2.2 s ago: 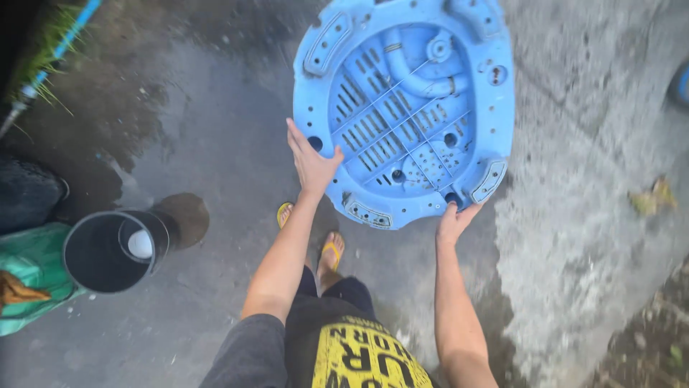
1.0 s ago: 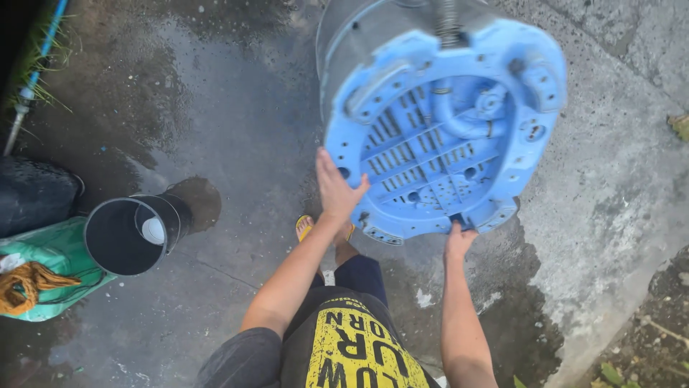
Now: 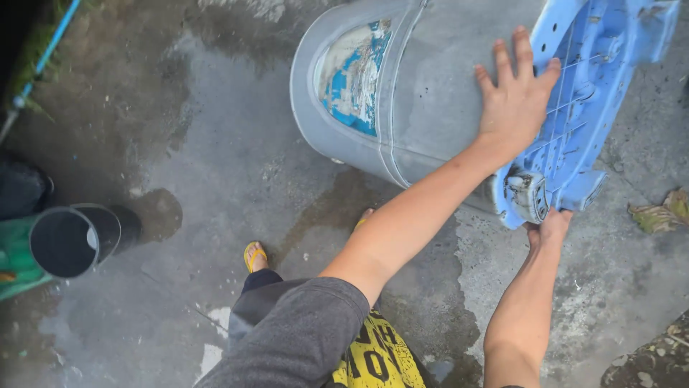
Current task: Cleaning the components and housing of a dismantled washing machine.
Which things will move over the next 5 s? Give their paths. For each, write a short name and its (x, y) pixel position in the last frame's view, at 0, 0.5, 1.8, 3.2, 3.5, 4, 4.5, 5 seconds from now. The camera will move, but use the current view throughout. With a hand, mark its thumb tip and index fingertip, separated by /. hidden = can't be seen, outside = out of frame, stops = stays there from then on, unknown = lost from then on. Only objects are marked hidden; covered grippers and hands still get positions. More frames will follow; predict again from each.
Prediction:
grey washing machine with blue base: (463, 97) (474, 89) (459, 78) (522, 79) (523, 71) (497, 46) outside outside
left hand: (533, 91)/(549, 58) (560, 87)/(586, 43) (523, 57)/(518, 56) (633, 137)/(637, 121) (632, 132)/(627, 116) (573, 79)/(556, 61) outside outside
right hand: (547, 193)/(571, 188) (551, 192)/(571, 189) (548, 175)/(563, 182) (591, 189)/(592, 182) (595, 188)/(597, 183) (571, 177)/(584, 182) (482, 128)/(544, 121) (284, 82)/(331, 63)

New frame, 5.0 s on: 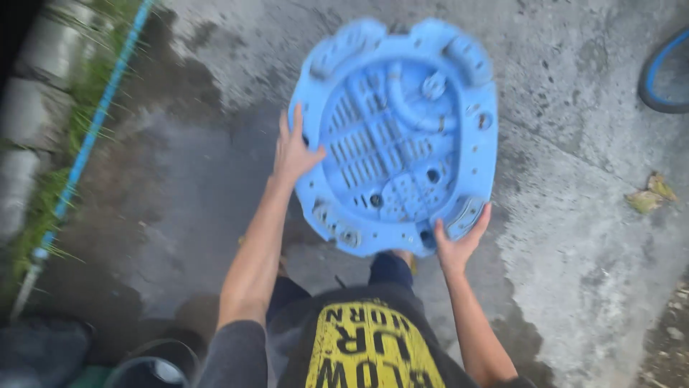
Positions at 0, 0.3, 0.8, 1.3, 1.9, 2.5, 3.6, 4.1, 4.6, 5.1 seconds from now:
grey washing machine with blue base: (393, 138) (304, 123) (209, 115) (197, 126) (203, 127) (304, 126) (601, 134) (561, 145) (537, 153) (493, 158)
left hand: (324, 151)/(295, 102) (240, 146)/(208, 100) (149, 136)/(133, 136) (142, 151)/(134, 153) (142, 151)/(137, 149) (230, 144)/(200, 133) (601, 144)/(615, 109) (675, 170)/(660, 154) (584, 192)/(578, 175) (579, 198)/(572, 190)
right hand: (440, 224)/(492, 208) (342, 219)/(383, 199) (132, 211)/(120, 178) (77, 210)/(65, 184) (118, 223)/(108, 193) (329, 220)/(341, 203) (623, 198)/(643, 180) (626, 204)/(625, 191) (579, 218)/(592, 206) (555, 222)/(560, 218)

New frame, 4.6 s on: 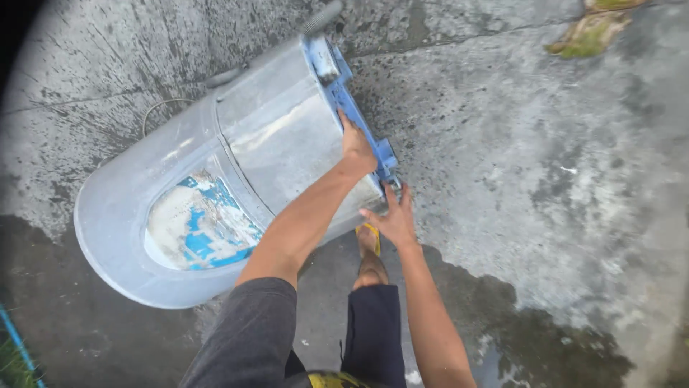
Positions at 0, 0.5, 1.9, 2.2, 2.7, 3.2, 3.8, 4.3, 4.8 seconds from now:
grey washing machine with blue base: (237, 175) (240, 179) (194, 180) (176, 185) (252, 165) (488, 151) (631, 156) outside outside
left hand: (375, 159)/(365, 133) (393, 157)/(387, 144) (192, 251)/(195, 243) (202, 260)/(207, 249) (239, 245)/(236, 238) (404, 254)/(387, 242) (537, 277)/(518, 255) (668, 280)/(627, 272) (620, 275)/(598, 294)
right hand: (358, 216)/(386, 180) (383, 200)/(400, 183) (201, 257)/(211, 254) (185, 272)/(198, 272) (315, 302)/(352, 312) (523, 287)/(552, 296) (661, 284)/(664, 300) outside outside

